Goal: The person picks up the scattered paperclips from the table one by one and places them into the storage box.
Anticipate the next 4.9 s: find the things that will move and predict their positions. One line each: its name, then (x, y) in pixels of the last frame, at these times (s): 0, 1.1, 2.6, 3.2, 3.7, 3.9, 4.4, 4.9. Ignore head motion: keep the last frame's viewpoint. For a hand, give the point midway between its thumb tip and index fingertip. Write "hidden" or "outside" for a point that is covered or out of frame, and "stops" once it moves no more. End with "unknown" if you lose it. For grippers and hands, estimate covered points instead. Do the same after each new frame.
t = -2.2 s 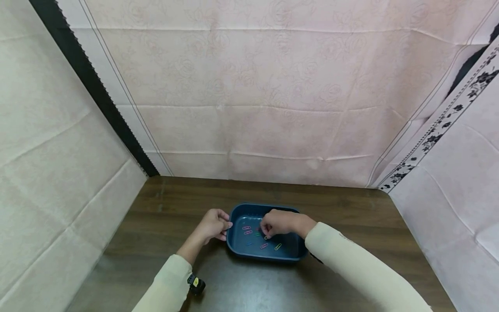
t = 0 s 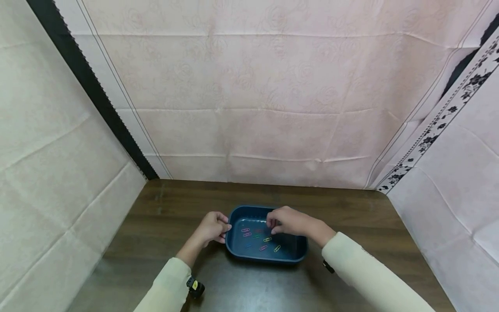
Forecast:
right hand: (268, 231) (291, 224) (330, 236) stops

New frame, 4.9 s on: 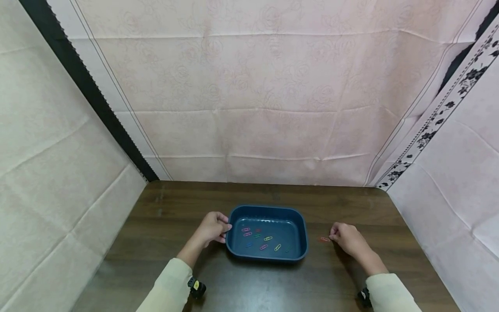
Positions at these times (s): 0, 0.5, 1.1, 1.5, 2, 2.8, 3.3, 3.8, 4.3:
green paperclip: (330, 237) (327, 235) (320, 231) (315, 227) (303, 223) (281, 226) (273, 227) (269, 231) (268, 234)
right hand: (330, 237) (326, 235) (319, 230) (314, 226) (302, 222) (280, 225) (271, 227) (267, 231) (267, 234)

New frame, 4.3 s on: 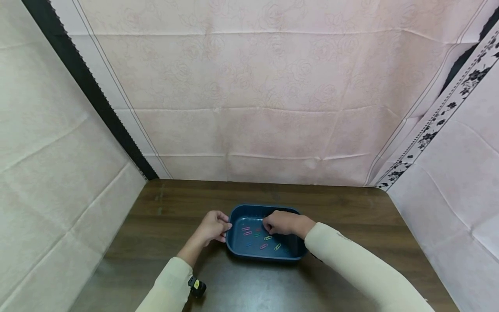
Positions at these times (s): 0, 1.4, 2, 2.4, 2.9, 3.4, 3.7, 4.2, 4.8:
right hand: (267, 233) (269, 230) (280, 217) (292, 214) (308, 218) (320, 226) (323, 234) stops

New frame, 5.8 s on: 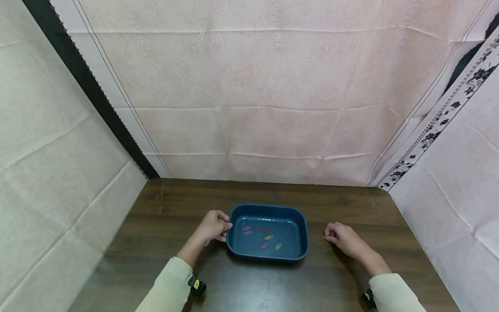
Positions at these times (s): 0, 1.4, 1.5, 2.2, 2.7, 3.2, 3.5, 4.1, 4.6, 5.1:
pink paperclip: (324, 237) (314, 221) (312, 220) (291, 219) (283, 227) (280, 232) (280, 234) stops
right hand: (324, 238) (315, 221) (313, 220) (291, 219) (283, 227) (279, 232) (278, 234) stops

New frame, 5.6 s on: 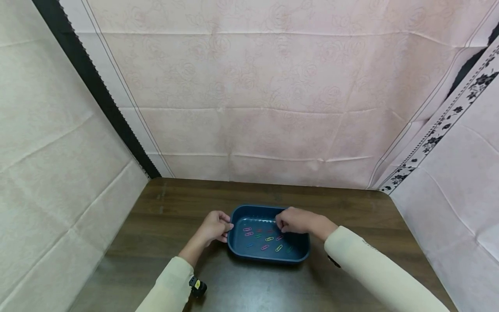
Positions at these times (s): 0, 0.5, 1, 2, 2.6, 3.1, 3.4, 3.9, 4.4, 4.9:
dark green paperclip: hidden hidden hidden hidden hidden (323, 242) (323, 243) (322, 243) (320, 235) (312, 225)
right hand: (279, 231) (284, 229) (292, 228) (317, 230) (320, 240) (321, 241) (322, 241) (321, 242) (320, 234) (312, 223)

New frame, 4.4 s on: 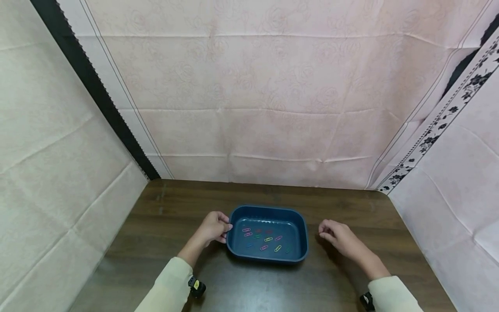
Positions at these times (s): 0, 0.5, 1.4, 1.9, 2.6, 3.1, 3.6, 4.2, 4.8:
dark green paperclip: (318, 235) (311, 225) (290, 222) (282, 226) (279, 230) stops
right hand: (318, 234) (311, 223) (289, 222) (282, 225) (278, 229) (277, 232) (276, 233) (276, 225) (284, 220)

